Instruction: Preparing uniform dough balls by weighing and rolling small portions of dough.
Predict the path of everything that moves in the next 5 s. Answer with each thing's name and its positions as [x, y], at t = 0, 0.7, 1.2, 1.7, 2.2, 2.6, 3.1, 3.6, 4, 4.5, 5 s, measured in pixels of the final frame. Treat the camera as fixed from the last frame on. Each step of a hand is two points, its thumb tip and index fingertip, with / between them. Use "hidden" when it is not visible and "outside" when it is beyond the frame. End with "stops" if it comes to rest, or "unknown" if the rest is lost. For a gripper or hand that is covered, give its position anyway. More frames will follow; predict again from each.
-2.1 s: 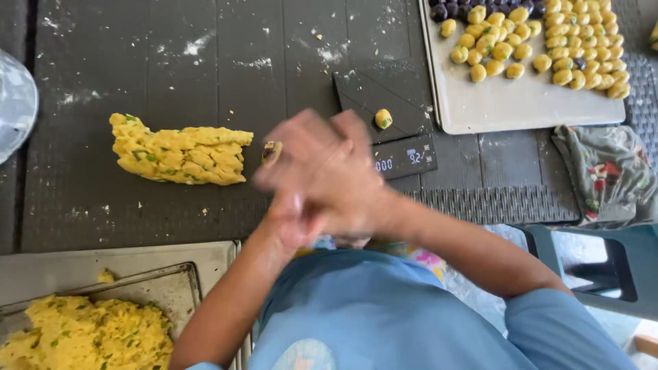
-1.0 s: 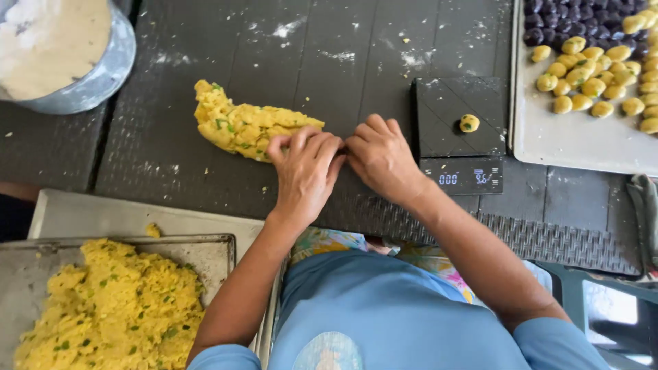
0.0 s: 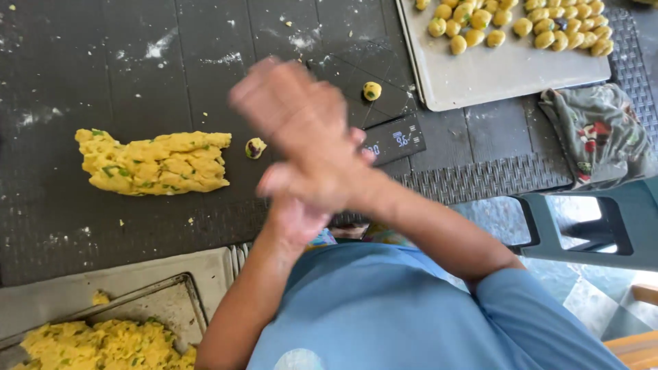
yellow dough piece with purple spot: [255, 148] [255, 148] [255, 148] [291, 122] [336, 90] [381, 59] [376, 59] [371, 102] stops
yellow dough ball: [316, 131] [341, 106] [344, 100] [395, 69] [452, 36] hidden hidden hidden hidden hidden hidden
left hand: [279, 160]/[344, 122] [358, 111]/[353, 77] [174, 199]/[143, 140] [266, 173]/[272, 147] [346, 125]/[352, 109] [387, 100]/[401, 76] [369, 95]/[380, 76] [379, 63]/[390, 32] [387, 69]/[378, 60] [324, 77]/[333, 71] [205, 118]/[215, 97]
right hand: [265, 188]/[239, 96] [382, 85]/[377, 75] [268, 157]/[254, 136] [322, 115]/[309, 104] [446, 43]/[451, 20] [380, 104]/[388, 41] [398, 64]/[399, 46] [370, 64]/[371, 39] [378, 71]/[394, 43] [391, 84]/[392, 81] [450, 61]/[438, 35]

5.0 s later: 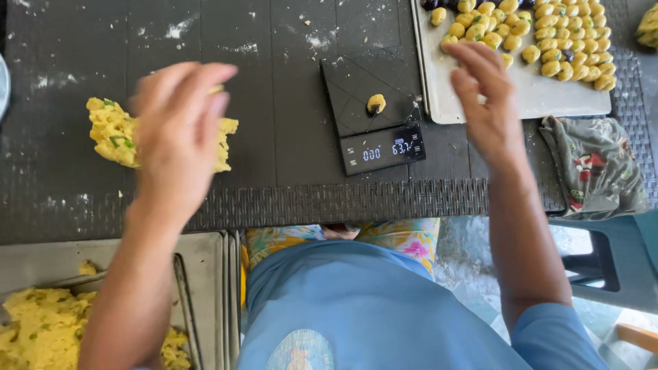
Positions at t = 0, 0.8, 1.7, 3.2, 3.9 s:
yellow herb dough log: [156, 140] [171, 92] [237, 136] [202, 138] [194, 107]
left hand: [216, 92]/[228, 73] [228, 72]/[194, 70] [252, 154]/[220, 113] [240, 136]/[199, 100] [208, 102]/[180, 49]
right hand: [456, 71]/[448, 45] [468, 157]/[478, 142] [253, 189]/[245, 111] [243, 149]/[235, 104] [200, 107]/[230, 41]

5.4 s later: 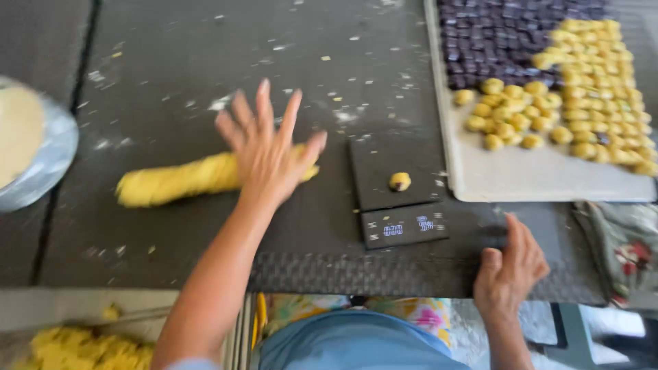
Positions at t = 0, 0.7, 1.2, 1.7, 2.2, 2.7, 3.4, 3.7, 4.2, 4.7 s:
yellow herb dough log: [216, 174] [210, 227] [203, 150] [197, 222] [198, 186] [196, 195] [200, 226] [194, 234] [206, 208] [209, 200]
left hand: [322, 139]/[298, 92] [325, 251]/[308, 207] [321, 118]/[291, 86] [321, 196]/[300, 155] [321, 180]/[288, 131] [256, 150]/[238, 113] [273, 248]/[248, 209] [337, 183]/[310, 149] [353, 210]/[328, 164] [312, 108]/[288, 81]
right hand: [495, 251]/[511, 218] [487, 254]/[509, 218] [501, 257]/[526, 225] [494, 251]/[517, 218] [495, 256]/[520, 223] [489, 253]/[512, 213] [484, 256]/[505, 213] [489, 249]/[510, 209] [494, 246]/[515, 212] [484, 250]/[507, 210]

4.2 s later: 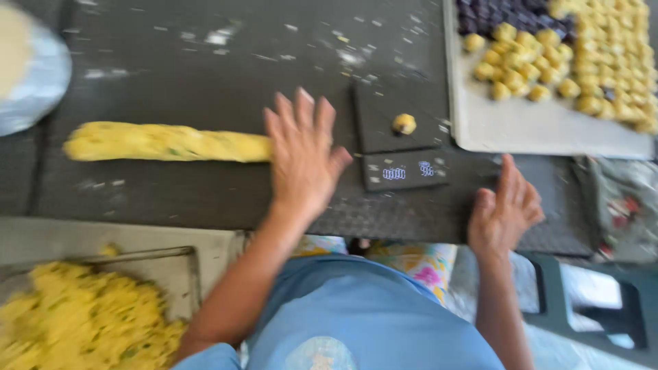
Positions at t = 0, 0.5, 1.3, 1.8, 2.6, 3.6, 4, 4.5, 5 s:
yellow herb dough log: [200, 144] [203, 140] [186, 132] [186, 132] [186, 132] [186, 132] [179, 139] [178, 123] [183, 154]
round metal flour tin: [21, 67] [21, 67] [29, 83] [31, 91] hidden [66, 88] stops
left hand: [350, 151]/[326, 102] [312, 43]/[288, 14] [54, 56]/[43, 63] [63, 82]/[68, 81] [599, 7]/outside outside/[555, 12] [287, 120]/[271, 83] [307, 45]/[285, 16] [334, 185]/[317, 143]
right hand: [485, 189]/[509, 159] [476, 191]/[501, 156] [472, 185]/[498, 154] [464, 179]/[496, 152] outside outside [577, 134]/[576, 122] [494, 190]/[495, 177] [481, 185]/[489, 168]

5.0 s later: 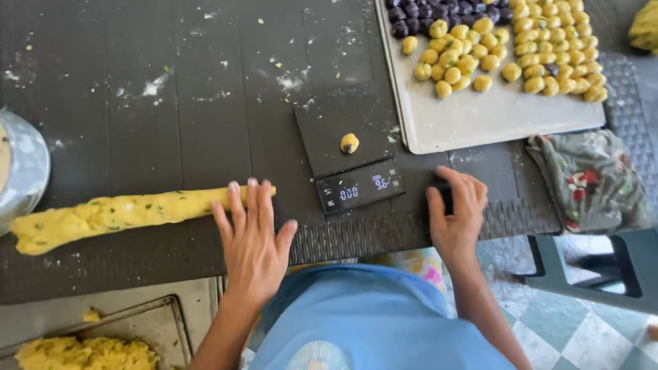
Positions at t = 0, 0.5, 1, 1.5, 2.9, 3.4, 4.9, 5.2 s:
yellow herb dough log: [142, 211] [134, 189] [144, 199] stops
yellow dough ball: [482, 83] [482, 83] [482, 83] [482, 83] [482, 83] [482, 83] [482, 83] [481, 98]
left hand: [290, 220]/[265, 183] [275, 115]/[263, 81] [297, 109]/[323, 91] [251, 69]/[321, 50] [498, 12]/outside [480, 32]/[487, 30] [472, 63]/[486, 57] [474, 70]/[481, 60]
right hand: [436, 192]/[441, 176] [362, 167]/[369, 140] [291, 165]/[293, 134] [268, 239]/[221, 153] [493, 52]/[503, 48] [509, 48]/[520, 40] [504, 69]/[514, 54] [479, 103]/[486, 91]

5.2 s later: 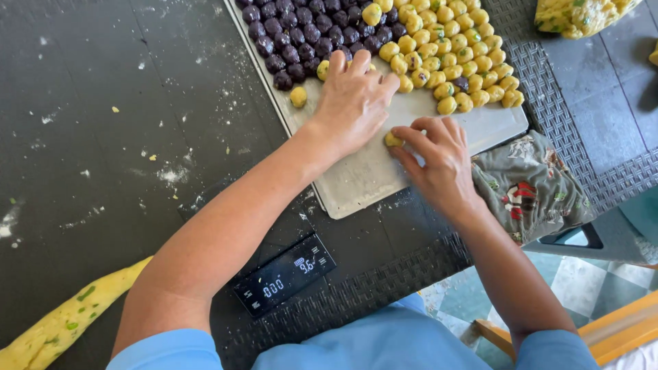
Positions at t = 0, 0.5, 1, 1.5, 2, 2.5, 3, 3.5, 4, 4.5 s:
left hand: [382, 102]/[387, 89] [406, 98]/[414, 89] [359, 122]/[366, 111] [380, 126]/[381, 116] [392, 77]/[402, 76] [340, 81]/[350, 74] [364, 59]/[369, 55] [360, 89]/[348, 82] [372, 80]/[371, 69] [368, 72]/[373, 70]
right hand: [392, 147]/[397, 133] [424, 98]/[432, 91] [372, 151]/[376, 131] [399, 121]/[407, 108] [437, 99]/[433, 86] [376, 80]/[384, 69] [387, 67]/[391, 58] [367, 98]/[379, 89] [396, 79]/[402, 70] [384, 78]/[387, 71]

